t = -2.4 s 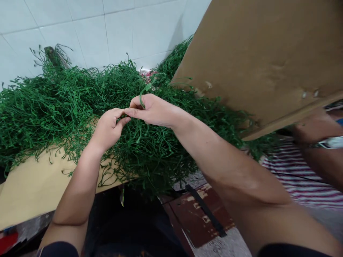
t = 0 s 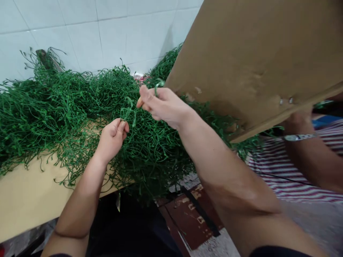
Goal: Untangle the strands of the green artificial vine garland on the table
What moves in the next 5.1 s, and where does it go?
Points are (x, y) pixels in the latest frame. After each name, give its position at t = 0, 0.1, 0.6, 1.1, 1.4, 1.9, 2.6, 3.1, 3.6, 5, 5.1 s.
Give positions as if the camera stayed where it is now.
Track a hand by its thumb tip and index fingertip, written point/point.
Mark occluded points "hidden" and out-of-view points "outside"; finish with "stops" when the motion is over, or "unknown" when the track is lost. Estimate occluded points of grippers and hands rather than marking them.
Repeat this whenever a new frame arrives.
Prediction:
green artificial vine strand: (134, 111) (130, 111) (134, 118) (139, 115) (138, 107) (133, 109) (138, 106) (139, 102) (144, 101) (136, 110) (136, 108)
left hand: (127, 121)/(124, 132) (128, 121)/(126, 133) (120, 113)/(121, 119) (125, 109)/(125, 114) (129, 114)/(122, 128) (126, 113)/(121, 129) (130, 123)/(127, 134) (138, 125)/(131, 140) (126, 125)/(124, 138) (126, 122)/(123, 129) (128, 123)/(124, 133)
right hand: (135, 91)/(146, 108) (125, 111)/(144, 118) (128, 126)/(145, 133) (135, 121)/(150, 129) (145, 99)/(147, 115) (137, 105)/(135, 112) (144, 90)/(144, 104) (135, 80)/(140, 95) (155, 66)/(154, 85) (138, 107)/(147, 118) (140, 104)/(149, 115)

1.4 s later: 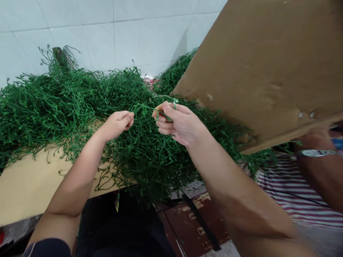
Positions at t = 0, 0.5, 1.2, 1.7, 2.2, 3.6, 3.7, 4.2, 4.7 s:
green artificial vine strand: (147, 108) (142, 109) (147, 107) (149, 103) (154, 102) (145, 110) (145, 108) (143, 102) (150, 101)
left hand: (137, 113)/(129, 127) (135, 113)/(128, 128) (138, 122)/(134, 133) (145, 126)/(137, 139) (134, 124)/(130, 137) (134, 121)/(130, 128) (136, 123)/(131, 132) (130, 119)/(131, 128) (143, 115)/(139, 108)
right hand: (156, 100)/(156, 116) (147, 105)/(143, 113) (156, 91)/(154, 105) (147, 80)/(150, 96) (168, 68)/(165, 87) (147, 107)/(155, 119) (150, 105)/(158, 116) (146, 93)/(151, 103) (147, 97)/(155, 104)

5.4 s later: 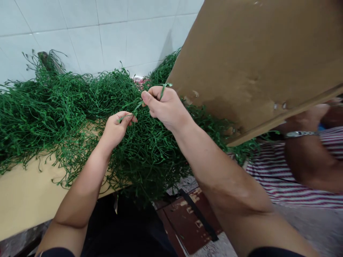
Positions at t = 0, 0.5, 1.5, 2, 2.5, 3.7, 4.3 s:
green artificial vine strand: (139, 106) (139, 104) (143, 108) (137, 113) (158, 109) (51, 76) (8, 92)
left hand: (133, 115)/(135, 122) (123, 109)/(124, 115) (143, 111)/(140, 108) (111, 92)/(118, 102) (132, 114)/(124, 96) (79, 97)/(87, 94) (42, 94)/(50, 95)
right hand: (138, 91)/(149, 104) (139, 95)/(151, 114) (143, 87)/(151, 103) (132, 106)/(144, 122) (151, 122)/(161, 130) (92, 130)/(103, 131) (111, 138)/(121, 143)

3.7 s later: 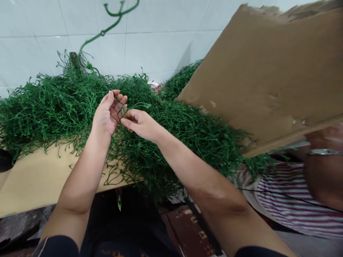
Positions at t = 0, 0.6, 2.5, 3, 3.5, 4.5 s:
green artificial vine strand: (94, 69) (56, 79) hidden hidden hidden hidden
small green vine sprig: hidden hidden (65, 169) (56, 181) hidden hidden
left hand: (110, 90)/(118, 89) (80, 84)/(87, 86) (20, 194)/(28, 185) (41, 179)/(44, 178) (9, 220)/(14, 219) (91, 114)/(75, 101)
right hand: (118, 121)/(127, 124) (136, 130)/(145, 136) (62, 163)/(67, 169) (62, 187)/(68, 189) (91, 148)/(80, 146) (108, 105)/(105, 107)

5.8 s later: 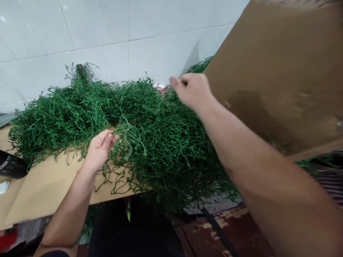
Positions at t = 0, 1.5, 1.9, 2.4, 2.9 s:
green artificial vine strand: (131, 132) (138, 124) (142, 119) (185, 75) (175, 78)
left hand: (115, 135)/(112, 147) (136, 124)/(129, 134) (139, 128)/(134, 140) (165, 141)/(160, 139) (175, 115)/(169, 114)
right hand: (169, 78)/(182, 90) (135, 130)/(144, 129) (141, 112)/(142, 114) (177, 70)/(195, 77) (171, 60)/(175, 80)

